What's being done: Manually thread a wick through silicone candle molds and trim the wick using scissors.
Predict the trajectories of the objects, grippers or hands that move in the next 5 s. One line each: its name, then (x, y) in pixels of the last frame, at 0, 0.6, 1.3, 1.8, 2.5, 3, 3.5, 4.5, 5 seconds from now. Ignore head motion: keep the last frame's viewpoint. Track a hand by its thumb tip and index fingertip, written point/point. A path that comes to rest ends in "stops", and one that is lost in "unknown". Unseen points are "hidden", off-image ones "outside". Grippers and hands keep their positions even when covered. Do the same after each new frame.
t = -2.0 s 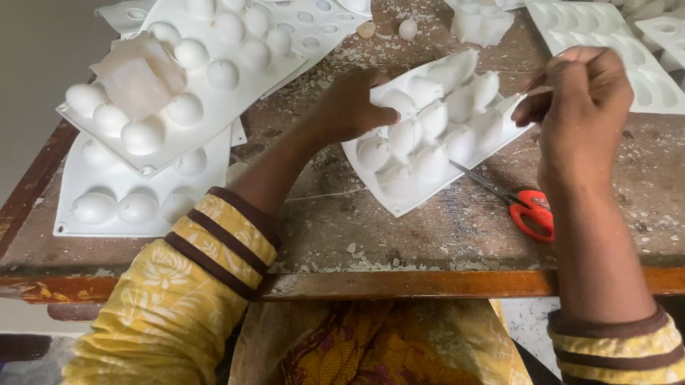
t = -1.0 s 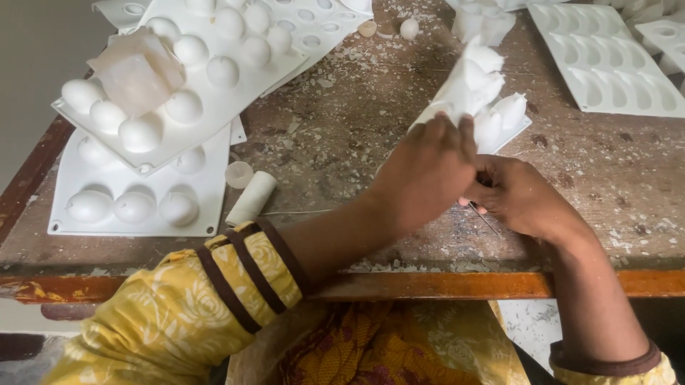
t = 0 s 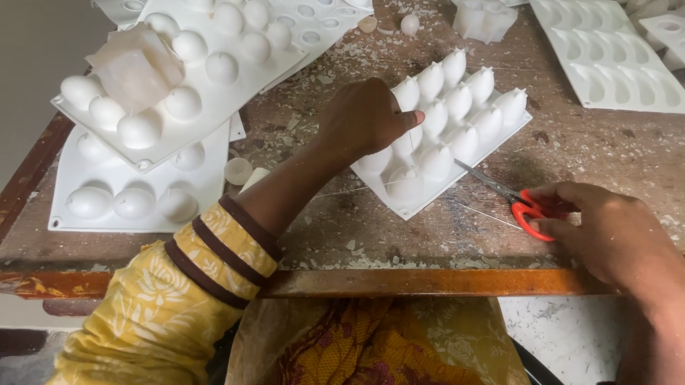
red-handled scissors: (514, 199) (597, 163) (475, 142) (420, 119) (416, 117) (418, 115) (527, 121) (513, 147) (513, 147)
white wick thread: (345, 191) (391, 173) (376, 83) (370, 78) (372, 76) (369, 71) (396, 100) (447, 155) (448, 144)
left hand: (423, 118)/(384, 124) (423, 138)/(398, 142) (368, 59)/(356, 65) (367, 45)/(357, 54) (375, 47)/(358, 53) (371, 47)/(359, 54) (416, 78)/(400, 83) (454, 108)/(440, 120) (447, 105)/(432, 116)
right hand: (542, 224)/(539, 196) (608, 193)/(619, 170) (485, 177)/(513, 145) (425, 143)/(456, 122) (422, 140)/(450, 121) (426, 137)/(450, 123) (542, 140)/(548, 122) (474, 170)/(441, 170) (466, 171)/(454, 174)

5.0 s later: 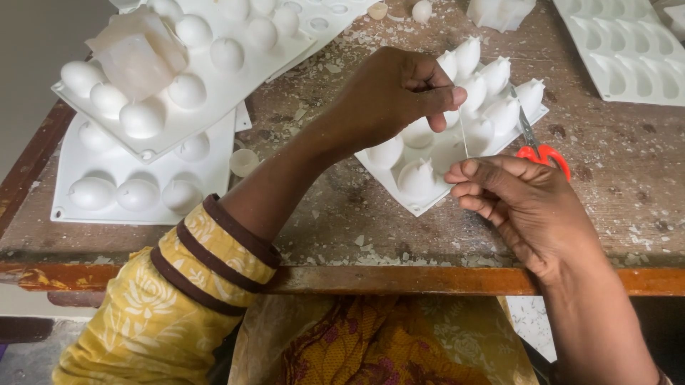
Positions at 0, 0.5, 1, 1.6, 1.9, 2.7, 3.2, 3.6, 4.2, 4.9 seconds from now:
long metal needle: (495, 209) (495, 209) (495, 209) (495, 209) (495, 209) (495, 209) (507, 187) (497, 183) (492, 183) (489, 183)
white wick thread: (463, 137) (474, 151) (463, 169) (306, 186) (308, 188) (306, 186) (312, 188) (309, 187) stops
left hand: (463, 97)/(446, 108) (450, 139)/(428, 146) (432, 174)/(411, 177) (487, 216)/(469, 179) (478, 184)/(478, 173) (479, 180)/(476, 171) (493, 191)/(497, 190) (475, 179)/(479, 180) (469, 174)/(477, 173) (468, 173)/(476, 171)
right hand: (479, 166)/(467, 169) (504, 162)/(507, 158) (512, 167)/(506, 159) (490, 183)/(483, 179) (494, 177)/(486, 181) (502, 219)/(514, 215) (516, 200)/(515, 179) (502, 199)/(504, 186) (501, 202)/(505, 193) (498, 202)/(504, 197)

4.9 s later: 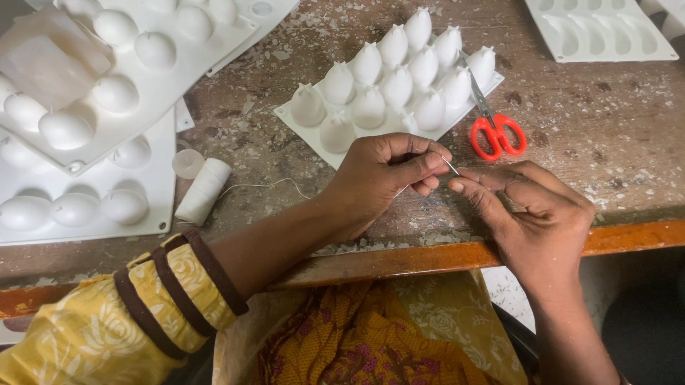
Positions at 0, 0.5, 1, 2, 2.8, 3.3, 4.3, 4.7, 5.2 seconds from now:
left hand: (435, 159)/(444, 155) (436, 159)/(442, 157) (437, 160)/(444, 155) (435, 160)/(445, 142) (431, 150)/(444, 147) (434, 164)/(441, 162) (428, 152)/(430, 150) (432, 168)/(439, 148) (431, 152)/(432, 149)

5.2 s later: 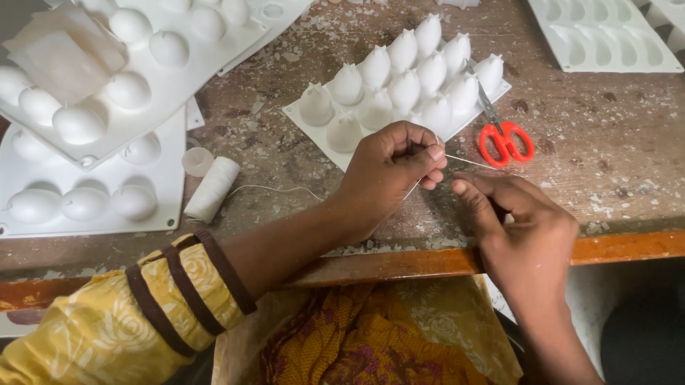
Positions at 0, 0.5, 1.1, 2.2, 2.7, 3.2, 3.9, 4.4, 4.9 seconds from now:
white silicone mold with pointed bud cavities: (395, 93) (395, 93) (395, 93) (423, 103) (422, 102) (443, 100) (413, 88) (421, 53) (409, 60)
long metal needle: (471, 161) (497, 133) (491, 101) (468, 80) (459, 80) (451, 96) (440, 36) (408, 114) (396, 110)
white wick thread: (276, 189) (282, 196) (243, 204) (322, 185) (317, 184) (351, 160) (312, 183) (320, 195) (333, 190)
left hand: (439, 155)/(440, 152) (442, 152)/(442, 147) (438, 126)/(427, 124) (356, 122)/(292, 142) (340, 108)/(321, 110) (400, 76)/(378, 68) (420, 46)/(414, 42) (379, 33)/(373, 31) (373, 61)/(368, 54)
right hand: (464, 189)/(473, 182) (467, 150)/(458, 146) (469, 136)/(464, 130) (453, 132)/(451, 121) (446, 131)/(444, 123) (440, 122)/(437, 120) (431, 45)/(431, 55) (414, 141)/(404, 143) (403, 142)/(397, 146)

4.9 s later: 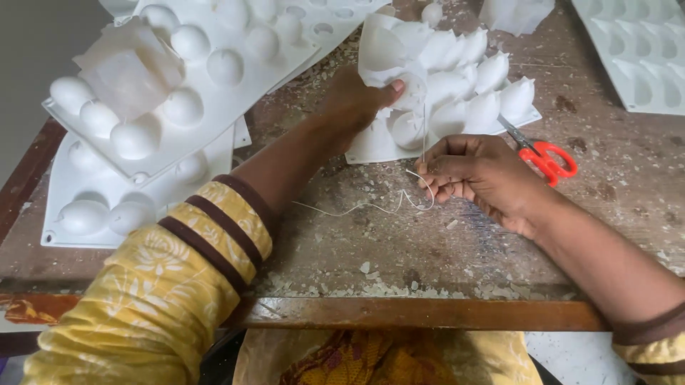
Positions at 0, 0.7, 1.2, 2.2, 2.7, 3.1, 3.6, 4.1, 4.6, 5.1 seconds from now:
white silicone mold with pointed bud cavities: (439, 88) (437, 94) (435, 93) (449, 87) (476, 92) (509, 140) (507, 148) (512, 150) (501, 119) (433, 105)
long metal needle: (425, 134) (424, 138) (431, 140) (448, 124) hidden hidden hidden hidden (587, 52) (608, 38)
white wick thread: (364, 206) (366, 208) (374, 210) (381, 208) (295, 211) (295, 211) (295, 211) (295, 209) (603, 54) (412, 137)
left hand: (405, 89)/(399, 82) (400, 91)/(397, 91) (401, 94)/(391, 92) (438, 127)/(424, 89) (449, 141)/(436, 90) (458, 150)/(468, 129) (465, 157)/(468, 144) (465, 162)/(474, 148) (446, 155)/(460, 125) (352, 79)/(313, 26)
right hand: (431, 164)/(425, 167) (433, 164)/(427, 171) (448, 157)/(442, 161) (455, 127)/(452, 123) (547, 37)/(539, 38) (490, 113)/(485, 101) (474, 125)/(468, 119) (476, 135)/(462, 125) (630, 38)/(634, 33) (608, 29)/(621, 23)

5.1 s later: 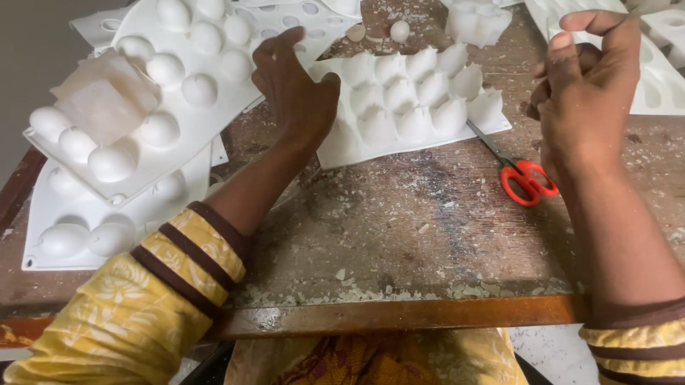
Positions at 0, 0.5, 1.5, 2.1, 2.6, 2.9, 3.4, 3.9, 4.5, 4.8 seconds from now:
red-handled scissors: (512, 167) (512, 167) hidden (427, 118) (422, 111) (428, 118) (415, 108) (414, 110) (515, 106) (520, 132)
long metal needle: (550, 34) (436, 192) stops
white wick thread: (386, 138) (305, 179) hidden (360, 73) (360, 72) (359, 70) (358, 71) (358, 70) (384, 92) (401, 107)
left hand: (328, 83)/(285, 32) (364, 115)/(346, 118) (345, 67)/(340, 69) (352, 62)/(343, 66) (351, 60)/(341, 62) (350, 60)/(340, 61) (350, 59)/(341, 62) (353, 57)/(341, 62) (376, 76)/(364, 88) (392, 88)/(383, 95)
right hand: (564, 25)/(576, 19) (488, 147)/(497, 149) unknown

